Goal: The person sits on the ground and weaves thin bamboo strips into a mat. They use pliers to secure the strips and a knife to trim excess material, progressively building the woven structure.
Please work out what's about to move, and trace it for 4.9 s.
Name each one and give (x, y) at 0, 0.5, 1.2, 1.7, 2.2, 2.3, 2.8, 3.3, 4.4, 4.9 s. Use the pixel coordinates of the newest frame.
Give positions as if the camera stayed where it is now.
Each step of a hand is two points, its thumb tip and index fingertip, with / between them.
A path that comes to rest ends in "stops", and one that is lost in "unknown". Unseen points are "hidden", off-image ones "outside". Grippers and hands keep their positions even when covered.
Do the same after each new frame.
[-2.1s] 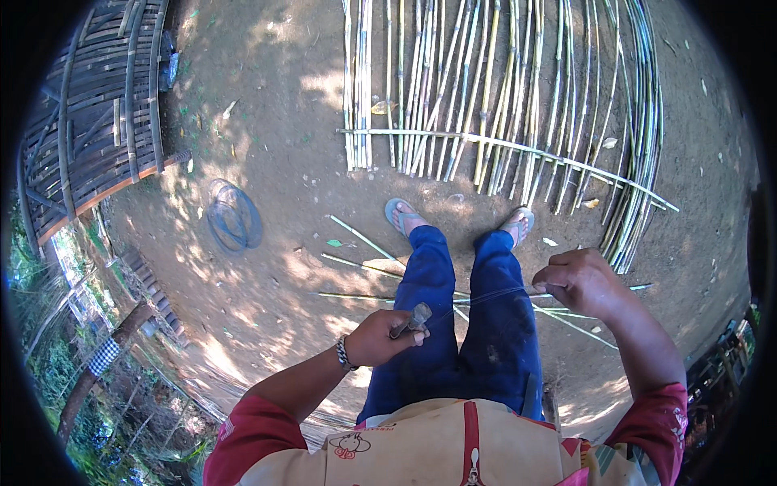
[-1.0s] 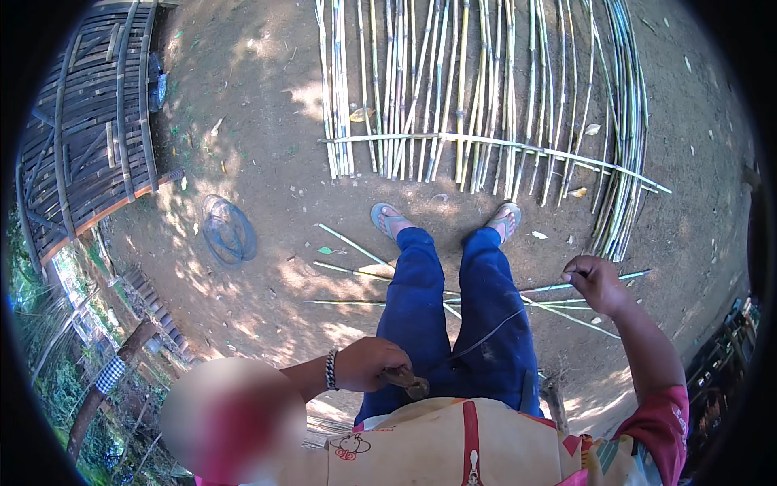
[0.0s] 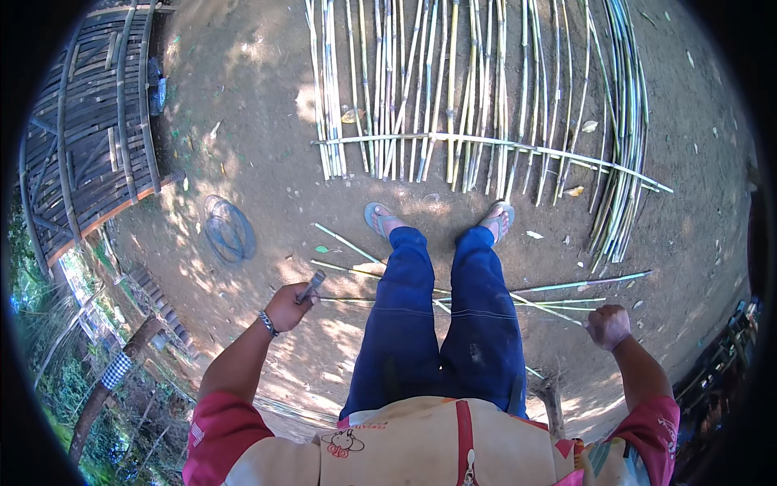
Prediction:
metal pliers: (308, 288) (450, 302) (400, 364) (394, 396) (372, 381) (376, 380) (343, 231) (389, 217) (381, 220) (381, 220)
short piece of thin wire: (449, 312) (460, 306) (514, 343) hidden hidden hidden hidden hidden hidden hidden
left hand: (316, 300)/(314, 302) (433, 309)/(432, 303) (391, 379)/(389, 367) (391, 420)/(393, 414) (373, 400)/(376, 404) (374, 400)/(378, 405) (359, 213)/(366, 216) (402, 209)/(398, 221) (382, 173)/(369, 175) (379, 167)/(378, 166)
right hand: (587, 325)/(595, 325) (476, 309)/(465, 290) (527, 362)/(533, 356) (552, 387)/(562, 386) (513, 398)/(515, 397) (517, 394)/(518, 387) (457, 171)/(472, 176) (404, 112)/(413, 110) (390, 115)/(391, 109) (377, 104)/(387, 96)

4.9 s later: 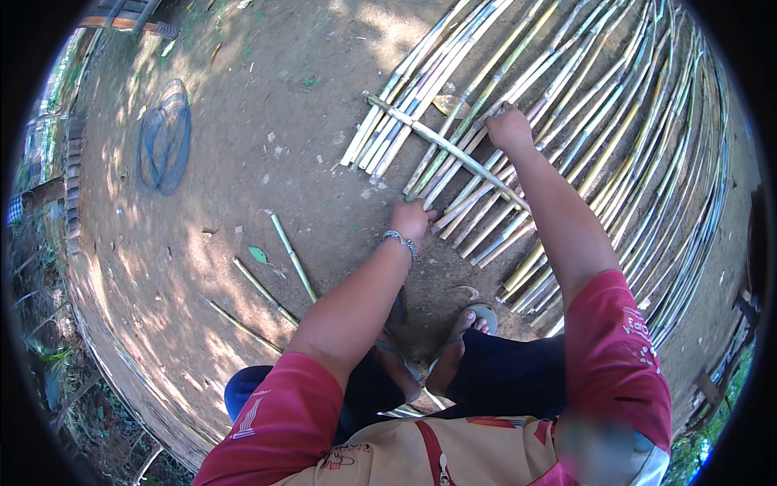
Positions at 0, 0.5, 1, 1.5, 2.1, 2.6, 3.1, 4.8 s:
brownish bamboo pole: (471, 87) (445, 87) (447, 87) (458, 87) stops
green bamboo pole: (484, 96) (460, 93) stops
pale bamboo pole: (497, 107) (474, 97) (475, 96) (476, 104) (469, 100) stops
pale bamboo pole: (503, 114) (475, 111) (475, 107) (478, 109) (474, 104) stops
pale bamboo pole: hidden (530, 119) (530, 119) (530, 119) (519, 133) (487, 119) (485, 115) (504, 107)
left hand: (422, 199)/(416, 195) (392, 178)/(395, 179) (408, 182)/(404, 183) (398, 181)/(384, 190) (411, 191)/(408, 207) (417, 191)/(417, 196) (423, 194)/(420, 206) (440, 213)/(440, 212)
right hand: (489, 120)/(502, 120) (473, 102)/(497, 81) (471, 113)/(495, 82) (472, 111)/(495, 80) (515, 125)/(525, 118) (489, 114)/(511, 98) (487, 119)/(507, 97) (543, 134)/(549, 135)

